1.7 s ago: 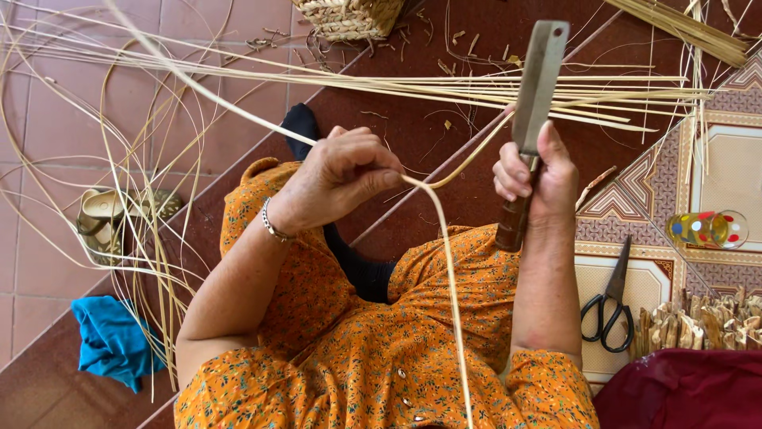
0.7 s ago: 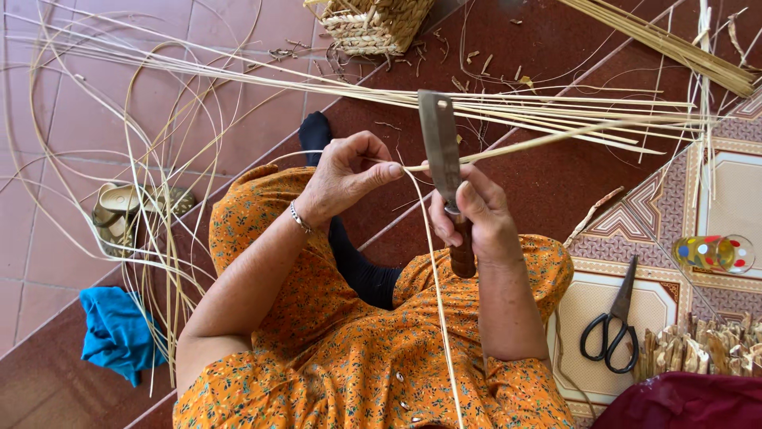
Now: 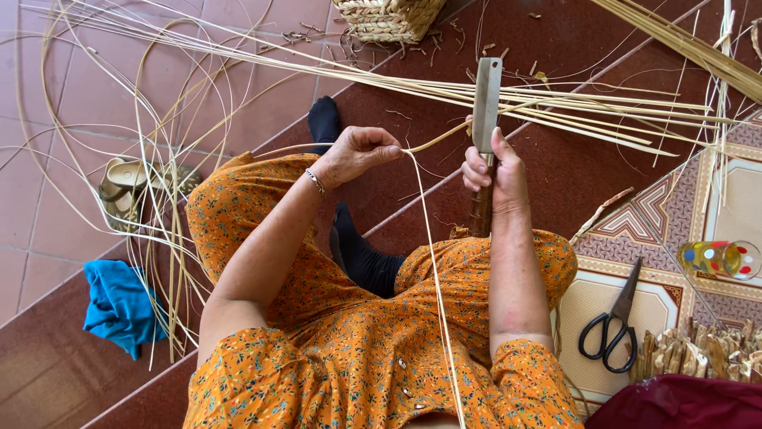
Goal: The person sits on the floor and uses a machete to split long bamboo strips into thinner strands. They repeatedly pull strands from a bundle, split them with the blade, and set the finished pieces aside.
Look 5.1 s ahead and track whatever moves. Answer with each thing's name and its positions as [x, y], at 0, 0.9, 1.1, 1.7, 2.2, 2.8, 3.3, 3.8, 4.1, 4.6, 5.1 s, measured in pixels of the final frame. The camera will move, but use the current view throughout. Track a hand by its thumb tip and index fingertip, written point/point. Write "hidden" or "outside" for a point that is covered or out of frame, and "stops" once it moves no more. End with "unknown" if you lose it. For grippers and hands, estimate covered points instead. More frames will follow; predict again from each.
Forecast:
machete with wooden handle: [483, 143] [519, 132] [486, 146] [483, 327] [564, 324] [537, 161] [525, 146] [511, 131] [552, 147] [440, 175] [455, 161]
long bamboo strip: [411, 150] [402, 123] [427, 114] [440, 311] [455, 315] [400, 198] [418, 189] [397, 169] [393, 154] [413, 171] [412, 166]
left hand: [396, 151]/[400, 152] [387, 125]/[387, 125] [410, 117]/[407, 116] [430, 315]/[441, 289] [356, 217]/[350, 199] [391, 196]/[390, 189] [376, 167]/[369, 164] [384, 171]/[377, 170] [385, 158]/[381, 156] [385, 157]/[383, 157] [393, 167]/[396, 166]
right hand: [500, 127]/[466, 122] [536, 129]/[497, 109] [508, 136]/[461, 118] [506, 331]/[443, 316] [567, 347]/[489, 329] [559, 166]/[506, 157] [547, 144]/[505, 131] [528, 121]/[493, 116] [568, 145]/[519, 113] [461, 175]/[418, 170] [471, 145]/[436, 147]

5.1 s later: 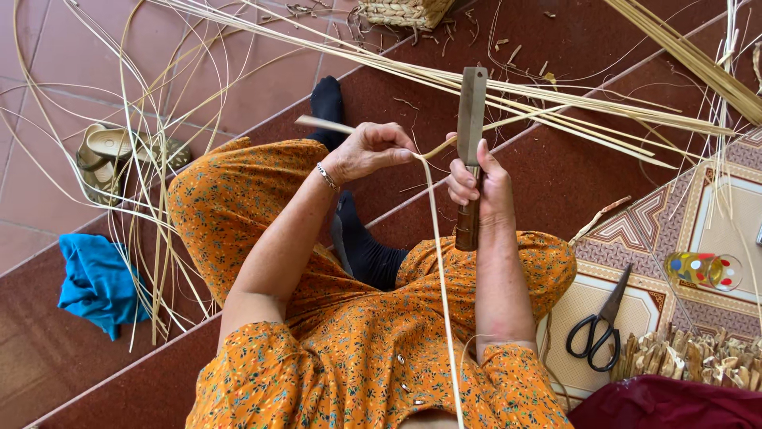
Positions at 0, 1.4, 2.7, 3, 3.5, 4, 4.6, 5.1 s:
machete with wooden handle: [469, 155] [462, 148] hidden [595, 330] [552, 180] [526, 165] [498, 148] [509, 144]
long bamboo strip: [424, 156] [428, 130] [580, 281] [565, 320] [499, 200] [491, 182] [516, 131] [538, 122]
left hand: [405, 155]/[407, 155] [416, 131]/[419, 131] [398, 323]/[401, 297] [446, 262]/[443, 226] [457, 228]/[456, 220] [440, 198]/[426, 197] [419, 166]/[438, 147] [435, 201]/[432, 195]
right hand: [490, 139]/[451, 139] [478, 136]/[436, 130] [534, 392]/[483, 398] [615, 327]/[539, 326] [572, 198]/[518, 175] [549, 175]/[501, 159] [520, 141]/[482, 132] [530, 135]/[494, 127]

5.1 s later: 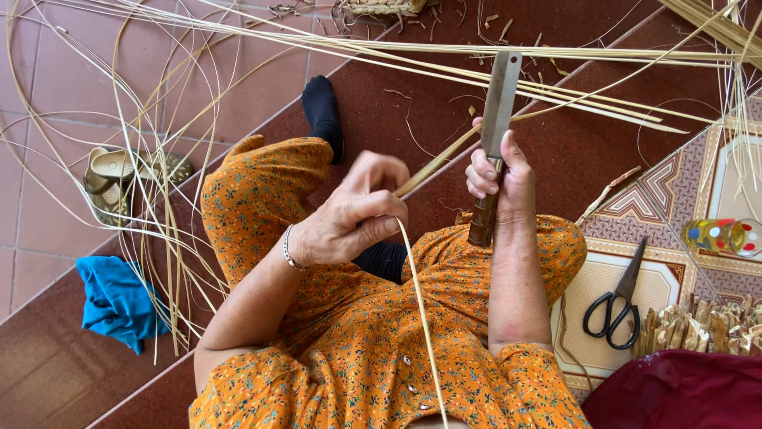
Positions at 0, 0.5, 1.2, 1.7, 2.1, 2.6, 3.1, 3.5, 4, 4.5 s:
machete with wooden handle: [494, 143] [487, 153] [504, 170] [606, 180] [523, 142] [520, 130] [564, 182] [552, 170] [576, 210] [555, 199]
long bamboo strip: [524, 116] [516, 118] [450, 96] stops
thin bamboo strand: [423, 310] [427, 286] [543, 179] [518, 132] [409, 99] [468, 89] [508, 134] [503, 166] [518, 195] [498, 185]
left hand: [406, 229]/[404, 220] [330, 211]/[346, 207] [288, 84]/[288, 90] [226, 102]/[238, 88] [305, 125]/[292, 75] [435, 106]/[439, 97] [463, 145]/[468, 138] [474, 177]/[475, 172] [479, 197]/[475, 217] [469, 191]/[465, 188]
right hand: [515, 133]/[476, 126] [501, 140]/[469, 143] [485, 178]/[515, 136] [645, 178]/[607, 146] [561, 131]/[504, 108] [547, 133]/[505, 94] [547, 199]/[541, 139] [523, 170]/[520, 138] [521, 195]/[519, 188] [510, 192]/[505, 199]

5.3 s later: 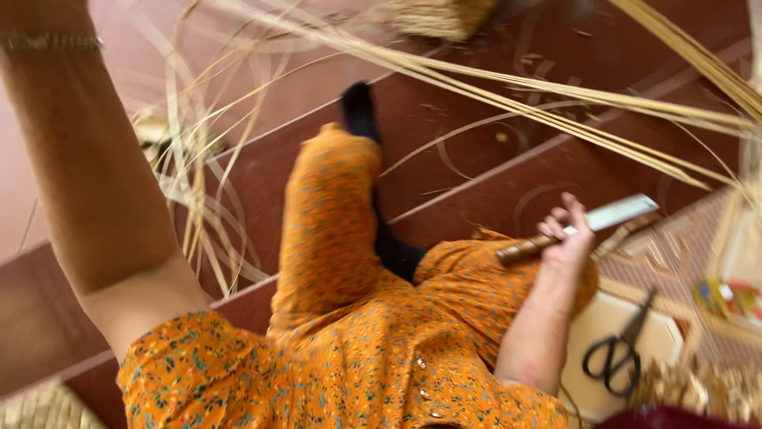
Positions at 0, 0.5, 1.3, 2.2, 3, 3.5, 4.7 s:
machete with wooden handle: [580, 228] [544, 201] [526, 192] [534, 200] [566, 176] [585, 179] [602, 175]
long bamboo strip: [476, 125] [476, 125] [476, 125] [476, 125] [476, 125] [567, 121] [436, 53]
thin bamboo strand: [171, 249] [23, 279] [163, 250] hidden hidden hidden hidden
right hand: [579, 194]/[569, 192] [550, 158]/[532, 158] [527, 150]/[507, 151] [531, 155]/[514, 157] [594, 160]/[581, 150] [613, 170]/[600, 157] [628, 180]/[602, 145]

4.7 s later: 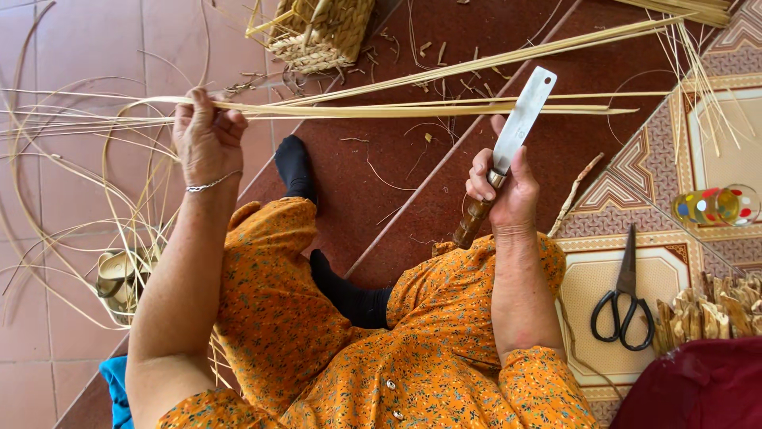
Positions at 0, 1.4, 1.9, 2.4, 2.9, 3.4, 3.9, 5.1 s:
machete with wooden handle: [506, 153] [457, 193] [456, 199] [455, 202] [452, 193] [459, 203] [484, 199] [444, 184]
long bamboo strip: [286, 108] [308, 164] [305, 174] [307, 168] [309, 164] [316, 178] [323, 166] [318, 179]
left hand: [194, 94]/[203, 98] [417, 174]/[419, 162] [417, 184]/[424, 172] [421, 193]/[429, 177] [425, 193]/[432, 172] [427, 204]/[434, 190] [420, 197]/[424, 184] [425, 181]/[424, 170]
right hand: [530, 150]/[495, 120] [474, 205]/[435, 165] [474, 215]/[435, 174] [472, 219]/[437, 176] [473, 212]/[449, 173] [474, 220]/[438, 184] [492, 224]/[446, 178] [463, 187]/[430, 171]

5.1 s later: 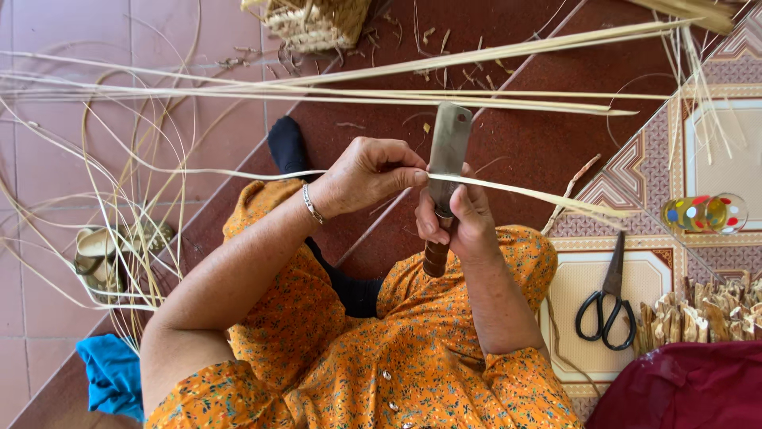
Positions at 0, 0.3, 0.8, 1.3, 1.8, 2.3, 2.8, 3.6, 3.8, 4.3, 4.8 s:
machete with wooden handle: [444, 185] [427, 176] [381, 191] [395, 196] [419, 254] [485, 297] [569, 350] [550, 160] [548, 145] [559, 130] [411, 164]
long bamboo strip: [316, 173] [324, 157] [276, 197] [215, 223] [375, 243] [142, 395] [347, 350] [370, 190] [356, 159] [333, 141] [359, 143]
left hand: [424, 180]/[423, 168] [441, 177]/[450, 130] [403, 147]/[405, 140] [419, 163]/[398, 53] [364, 253]/[362, 240] outside [276, 309]/[278, 300] [339, 197]/[341, 190] [332, 178]/[335, 169] [308, 148]/[313, 146] [346, 152]/[350, 146]
right hand: [463, 189]/[431, 171] [434, 168]/[423, 174] [373, 164]/[367, 171] [404, 162]/[376, 154] [447, 273]/[388, 238] outside [576, 377]/[488, 349] [579, 142]/[536, 131] [578, 120]/[536, 111] [588, 106]/[555, 92] [432, 154]/[381, 136]

